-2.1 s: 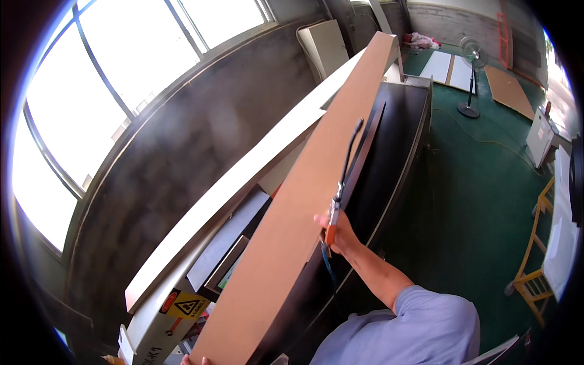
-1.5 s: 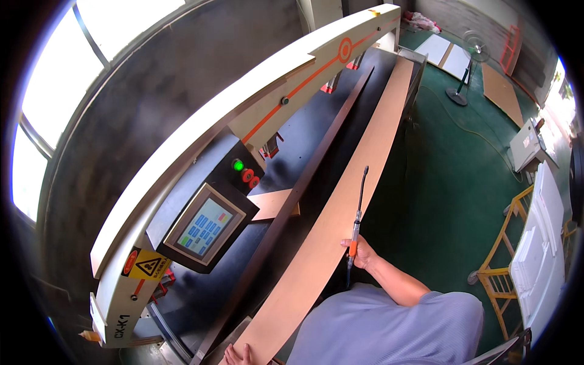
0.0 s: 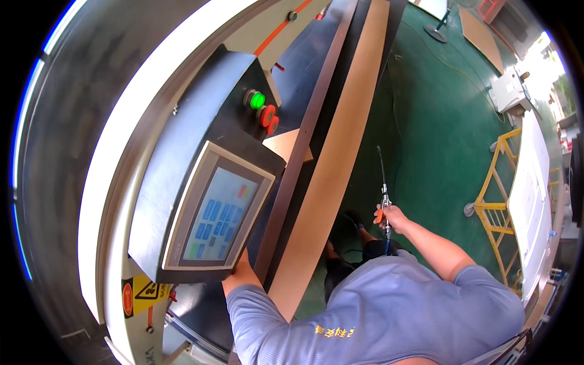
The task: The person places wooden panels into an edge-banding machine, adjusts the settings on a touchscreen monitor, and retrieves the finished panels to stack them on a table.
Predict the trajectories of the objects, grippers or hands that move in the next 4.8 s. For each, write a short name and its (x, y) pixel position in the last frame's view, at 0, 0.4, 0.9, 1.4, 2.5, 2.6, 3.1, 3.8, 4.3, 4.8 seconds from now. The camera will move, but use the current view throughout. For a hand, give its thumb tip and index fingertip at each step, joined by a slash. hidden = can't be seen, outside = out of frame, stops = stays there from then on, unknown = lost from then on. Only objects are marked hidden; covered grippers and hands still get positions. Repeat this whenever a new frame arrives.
long tan board: (336, 164) (336, 164) (336, 164) (336, 164) (336, 164) (336, 164) (336, 164) (303, 271) (248, 247) (235, 243)
air blow gun with orange trigger: (385, 199) (377, 194) (351, 192) (373, 194) (360, 157) (358, 158) (359, 156) (364, 148) (319, 142) (343, 161)
short tan board: (283, 148) (286, 177) (287, 196) stops
long dark brown strip: (299, 153) (289, 162) (273, 141) (272, 110) (201, 260) stops
left hand: (261, 197)/(248, 189) (274, 202)/(256, 193) (258, 214)/(243, 204) (254, 201)/(240, 192) (261, 268)/(239, 271) (244, 268)/(224, 272) (235, 246)/(212, 247) (307, 310)/(277, 296) (254, 281)/(228, 261) (262, 247)/(232, 236)
right hand: (381, 206)/(376, 211) (370, 199)/(369, 208) (345, 198)/(346, 207) (367, 204)/(362, 201) (356, 166)/(356, 169) (356, 165)/(357, 169) (358, 163)/(358, 169) (358, 153)/(356, 158) (316, 150)/(319, 149) (340, 169)/(339, 169)

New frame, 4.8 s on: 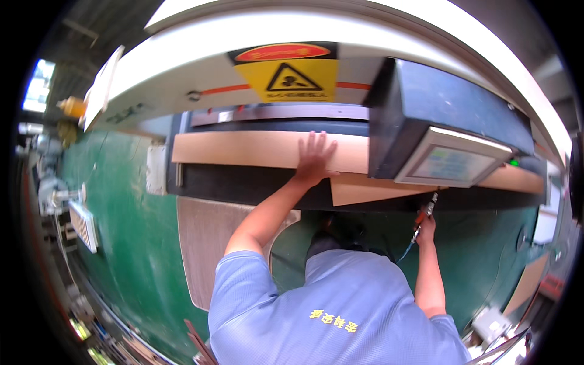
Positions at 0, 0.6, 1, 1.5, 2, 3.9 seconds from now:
long tan board: (351, 153) (454, 165) (449, 152) (464, 134) (454, 116) (360, 107)
air blow gun with orange trigger: (429, 209) (446, 170) (451, 150) (448, 130) (446, 113) (421, 272)
left hand: (336, 174)/(335, 141) (358, 167)/(357, 151) (342, 150)/(342, 135) (336, 141)/(336, 126) (326, 129)/(325, 114) (294, 100)/(248, 91)
right hand: (422, 210)/(420, 209) (442, 173)/(451, 180) (448, 154)/(458, 165) (445, 136)/(457, 149) (444, 115)/(458, 129) (421, 275)/(412, 273)

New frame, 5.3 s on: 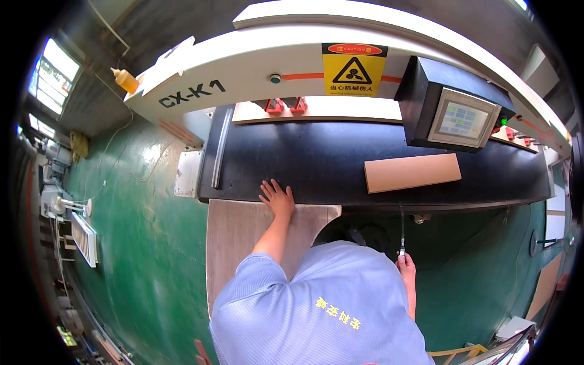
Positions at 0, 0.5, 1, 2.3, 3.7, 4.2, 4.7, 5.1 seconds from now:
air blow gun with orange trigger: (402, 248) (385, 251) (457, 268) (378, 269) (376, 292) (383, 300) (382, 304) (406, 333)
black smartphone: hidden hidden hidden hidden hidden (378, 284) (382, 291) (394, 319)
left hand: (288, 188)/(271, 180) (289, 188)/(273, 180) (290, 186)/(278, 174) (295, 178)/(283, 167) (373, 288)/(373, 288) (376, 278)/(374, 279) (373, 281)/(371, 282) (370, 282)/(368, 281)
right hand: (400, 256)/(396, 257) (387, 264)/(386, 256) (449, 269)/(444, 266) (377, 281)/(373, 287) (375, 299)/(381, 294) (377, 301)/(383, 295) (377, 306)/(380, 305) (391, 326)/(396, 325)

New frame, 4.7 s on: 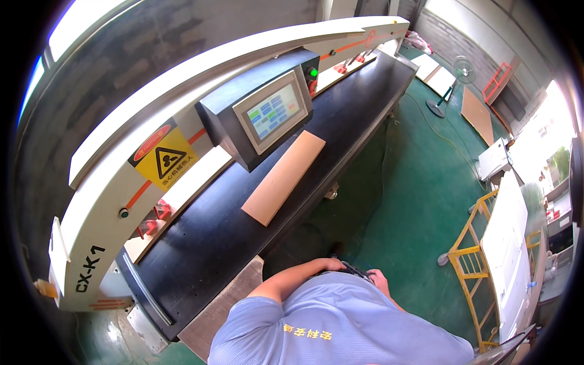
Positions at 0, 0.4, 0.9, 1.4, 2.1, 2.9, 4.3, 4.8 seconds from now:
air blow gun with orange trigger: (369, 276) (409, 274) (414, 241) (365, 236) (358, 237) (374, 216) (374, 210) (363, 215)
black smartphone: (356, 271) (388, 277) (379, 253) (178, 281) (159, 322) stops
left hand: (344, 271)/(344, 272) (343, 274)/(342, 274) (370, 262)/(379, 251) (204, 292)/(199, 290) (167, 331)/(166, 334) (202, 276)/(190, 273) stops
right hand: (367, 282)/(368, 279) (392, 282)/(395, 278) (395, 247)/(397, 243) (361, 245)/(362, 246) (358, 248)/(359, 248) (375, 222)/(365, 226) (374, 218)/(368, 225) (364, 224)/(360, 231)

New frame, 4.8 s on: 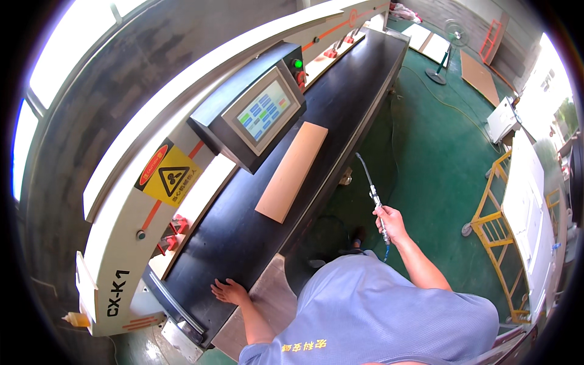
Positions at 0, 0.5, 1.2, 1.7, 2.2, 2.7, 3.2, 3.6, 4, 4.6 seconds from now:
air blow gun with orange trigger: (375, 197) (367, 203) (359, 209) (363, 205) (367, 202) (361, 206) (342, 230) (341, 236) (338, 245) (338, 244)
right hand: (377, 207)/(375, 215) (369, 215)/(369, 220) (365, 221)/(364, 226) (367, 218)/(366, 223) (369, 217)/(369, 221) (364, 219)/(362, 224) (352, 240)/(352, 243) (351, 245)/(350, 246) (353, 252)/(350, 248) (354, 250)/(350, 246)

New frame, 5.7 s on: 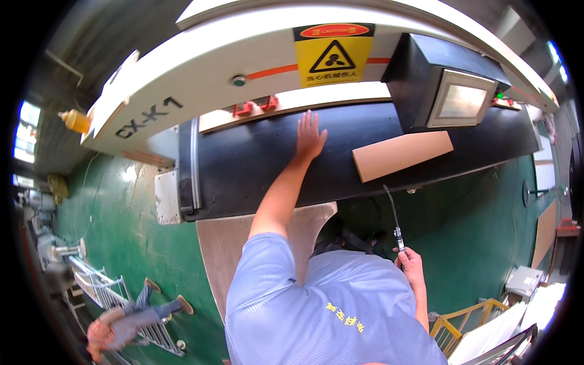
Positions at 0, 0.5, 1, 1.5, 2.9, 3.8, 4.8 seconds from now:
long tan board: (351, 93) (359, 95) (365, 113) (397, 136) (430, 141) stops
air blow gun with orange trigger: (399, 238) (394, 242) (400, 237) (392, 240) (418, 239) (435, 217) (494, 307)
long dark brown strip: hidden hidden hidden hidden (414, 115) (424, 220) outside
left hand: (323, 131)/(314, 115) (332, 116)/(319, 100) (337, 143)/(329, 131) (321, 134)/(316, 131) (308, 156)/(302, 141) (278, 328)/(272, 325) outside
right hand: (399, 254)/(394, 252) (395, 257)/(390, 255) (396, 251)/(392, 250) (391, 250)/(386, 251) (408, 248)/(406, 241) (422, 232)/(421, 217) (490, 312)/(497, 302)

